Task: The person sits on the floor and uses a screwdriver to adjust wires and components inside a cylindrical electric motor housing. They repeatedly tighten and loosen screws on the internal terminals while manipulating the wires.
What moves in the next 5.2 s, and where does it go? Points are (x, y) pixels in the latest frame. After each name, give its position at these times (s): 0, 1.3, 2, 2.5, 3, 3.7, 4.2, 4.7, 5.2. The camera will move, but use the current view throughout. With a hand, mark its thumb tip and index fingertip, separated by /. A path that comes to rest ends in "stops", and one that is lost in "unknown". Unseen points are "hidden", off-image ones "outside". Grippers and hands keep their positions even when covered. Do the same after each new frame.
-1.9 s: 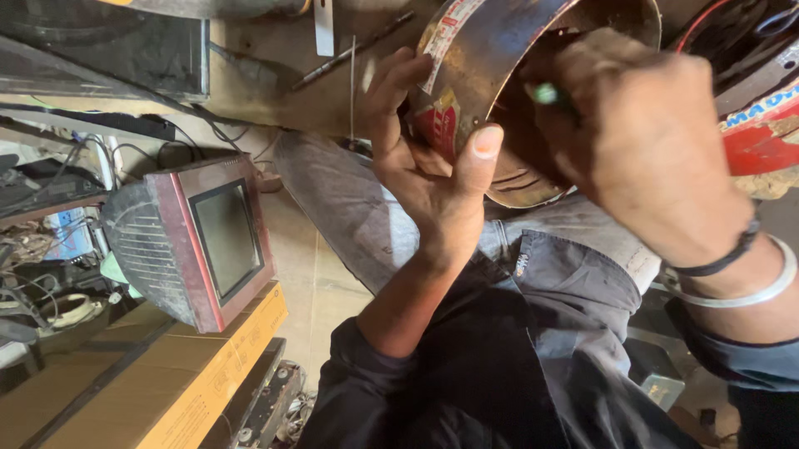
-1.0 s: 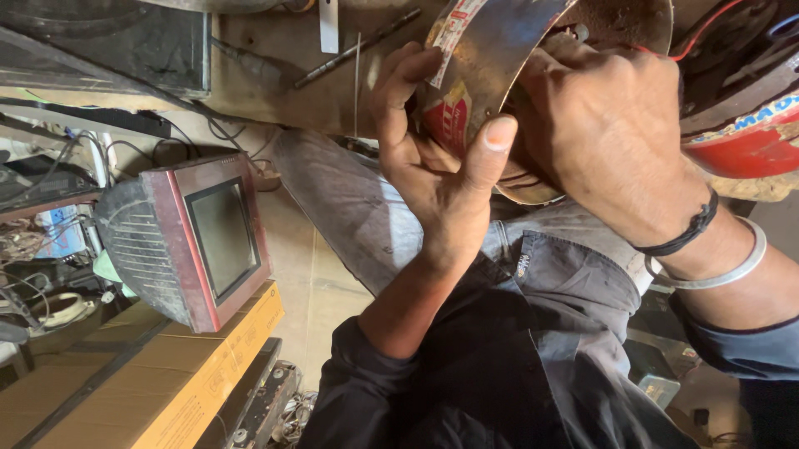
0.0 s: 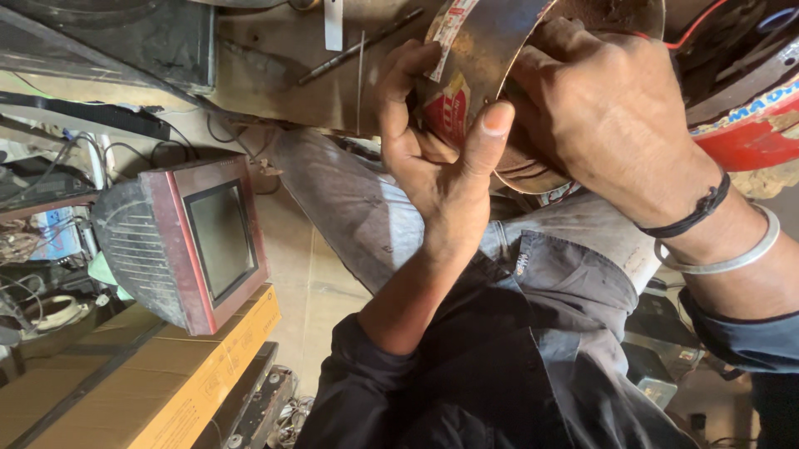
cylindrical metal motor cover: (522, 72) (524, 75) (522, 67) (523, 65) (528, 65) (532, 73) (538, 67) (536, 64) (542, 69)
green-handled screwdriver: hidden hidden hidden hidden hidden (651, 104) (571, 93) (563, 86) (562, 87)
left hand: (501, 116)/(441, 75) (503, 124)/(440, 78) (503, 122)/(438, 76) (507, 121)/(441, 75) (508, 120)/(438, 75) (479, 120)/(422, 74) (480, 121)/(421, 72) (488, 121)/(422, 74) (494, 122)/(428, 75)
right hand: (511, 101)/(514, 56) (519, 96)/(509, 54) (521, 106)/(507, 69) (526, 104)/(514, 70) (533, 107)/(518, 68) (599, 130)/(611, 70) (596, 114)/(616, 94) (602, 132)/(601, 98) (594, 130)/(602, 97)

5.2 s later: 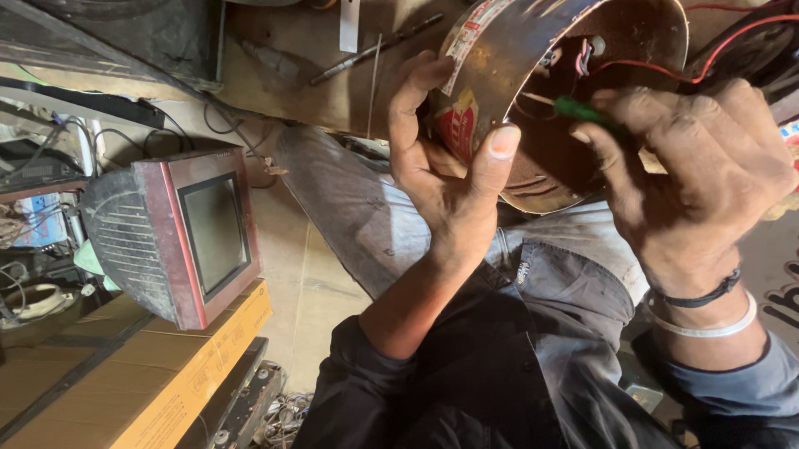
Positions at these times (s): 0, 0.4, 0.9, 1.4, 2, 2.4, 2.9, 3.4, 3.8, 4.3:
cylindrical metal motor cover: (558, 94) (556, 93) (559, 111) (640, 83) (673, 68) (665, 58) (638, 50) (653, 36) (658, 33) (620, 71)
green-handled screwdriver: (574, 110) (570, 116) (774, 250) outside hidden hidden hidden hidden hidden outside
blue wire: hidden hidden (792, 58) (740, 63) (676, 47) hidden hidden hidden hidden (723, 84)
left hand: (510, 141)/(446, 91) (507, 141)/(447, 93) (524, 202)/(438, 105) (631, 162)/(509, 65) (694, 134)/outside (682, 127)/outside (647, 109)/outside (644, 102)/outside (630, 89)/outside (594, 76)/(545, 8)
right hand: (603, 152)/(613, 123) (560, 157)/(618, 121) (710, 214)/(746, 182) (785, 132)/outside (707, 104)/(740, 71) (672, 98)/(704, 62) (669, 87)/(685, 58) (670, 77)/(700, 43) (673, 70)/(707, 33) (788, 101)/outside

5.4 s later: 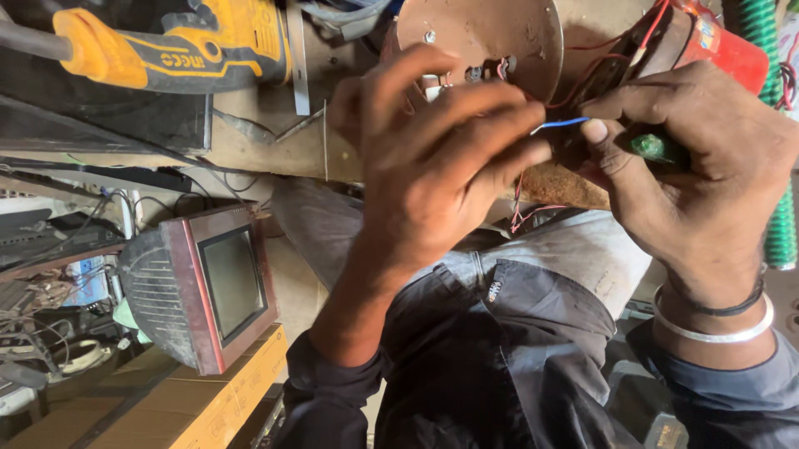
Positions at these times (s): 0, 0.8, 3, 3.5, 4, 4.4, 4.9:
cylindrical metal motor cover: (478, 52) (471, 63) hidden (503, 75) (488, 87) (481, 92) (484, 108)
green-handled screwdriver: (654, 148) (625, 130) hidden hidden hidden hidden hidden
blue wire: (562, 123) (534, 101) hidden hidden hidden hidden hidden
left hand: (544, 147)/(524, 113) (426, 71)/(341, 13) unknown
right hand: (614, 133)/(608, 122) (595, 119)/(585, 106) unknown

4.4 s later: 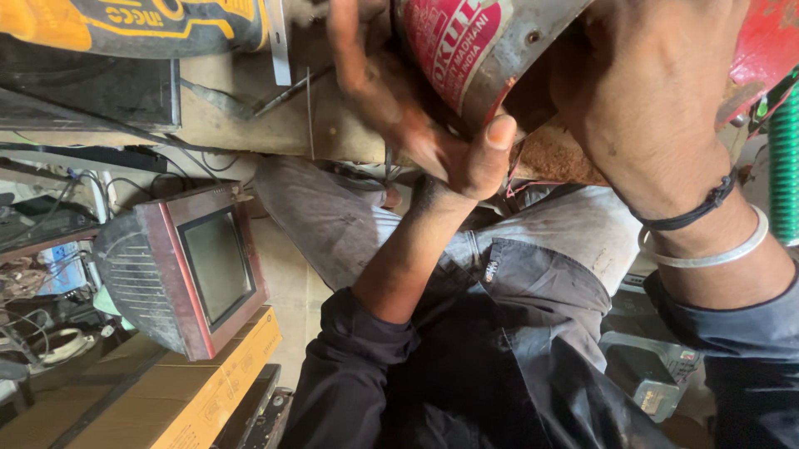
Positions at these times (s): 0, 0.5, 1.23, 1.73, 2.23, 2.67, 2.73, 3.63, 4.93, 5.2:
cylindrical metal motor cover: (506, 44) (505, 66) (501, 53) (513, 53) (516, 48) (517, 41) (517, 41) (551, 14) outside outside
left hand: (507, 126)/(340, 15) (505, 112)/(343, 17) (515, 108)/(351, 9) (521, 107)/(358, 7) (520, 106)/(350, 4) (525, 102)/(349, 2) (525, 100)/(349, 1) (531, 97)/outside (536, 86)/outside (544, 83)/outside
right hand: (612, 66)/(611, 46) (605, 61)/(599, 47) (601, 48)/(592, 28) unknown

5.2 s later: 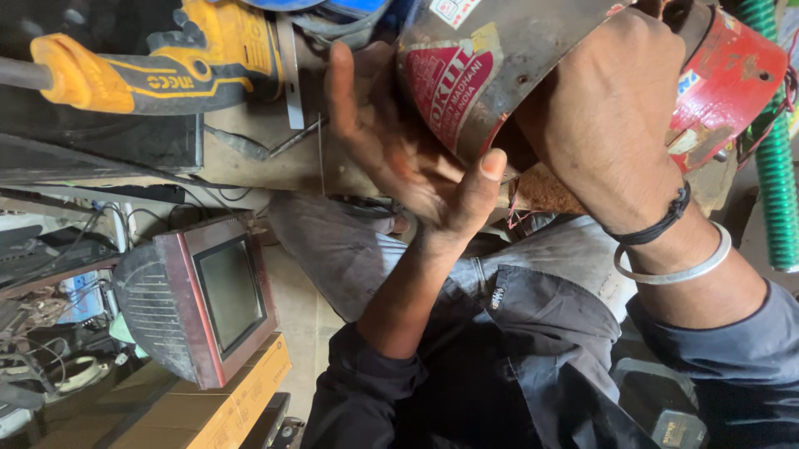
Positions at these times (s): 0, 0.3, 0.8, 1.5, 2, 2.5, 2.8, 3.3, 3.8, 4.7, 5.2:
cylindrical metal motor cover: (512, 62) (510, 71) (503, 75) (498, 76) (482, 118) (454, 125) (444, 132) (489, 83) (491, 61) (500, 79) (500, 80)
left hand: (496, 159)/(341, 76) (496, 159)/(339, 76) (490, 162)/(330, 73) (493, 162)/(329, 79) (395, 95)/(342, 72) (386, 131)/(313, 90) (410, 158)/(302, 97) (472, 174)/(306, 97) (469, 168)/(306, 95) (492, 184)/(322, 106) (499, 171)/(419, 105)
right hand: (540, 73)/(551, 57) (539, 82)/(554, 70) (548, 85)/(556, 74) (549, 85)/(556, 60) (590, 130)/(592, 113) (580, 116)/(580, 101) (589, 128)/(599, 107) (535, 106)/(541, 87) (527, 93)/(538, 75) (547, 100)/(542, 87) (546, 111)/(551, 92)

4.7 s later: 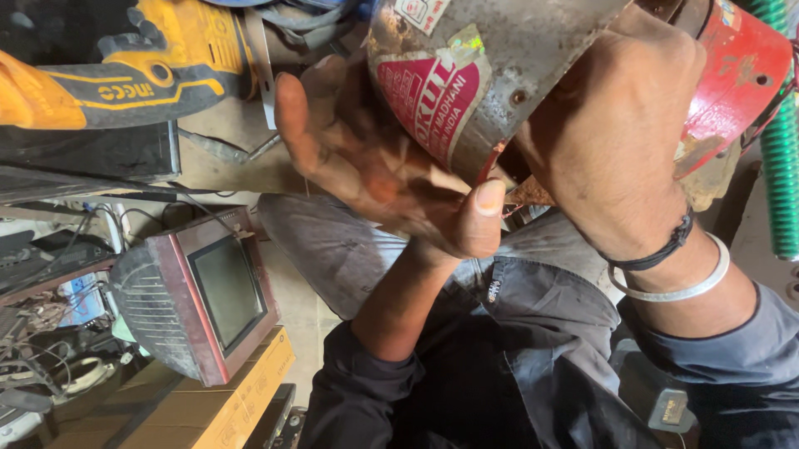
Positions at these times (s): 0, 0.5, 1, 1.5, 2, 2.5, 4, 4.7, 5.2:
cylindrical metal motor cover: (499, 69) (499, 71) (498, 66) (499, 94) (503, 97) (508, 96) (523, 27) (505, 75) (523, 45)
left hand: (494, 190)/(295, 112) (502, 172)/(404, 109) (450, 230)/(346, 84) (496, 182)/(282, 89) (504, 180)/(279, 97) (508, 174)/(280, 94) (497, 180)/(247, 100) (487, 192)/(244, 119) (475, 217)/(251, 121)
right hand: (553, 85)/(547, 69) (552, 96)/(557, 74) (535, 92)/(547, 74) (544, 94)/(553, 60) (563, 96)/(551, 66) (546, 101)/(541, 73) (507, 60)/(528, 19) (506, 61)/(526, 59) (508, 76)/(540, 60)

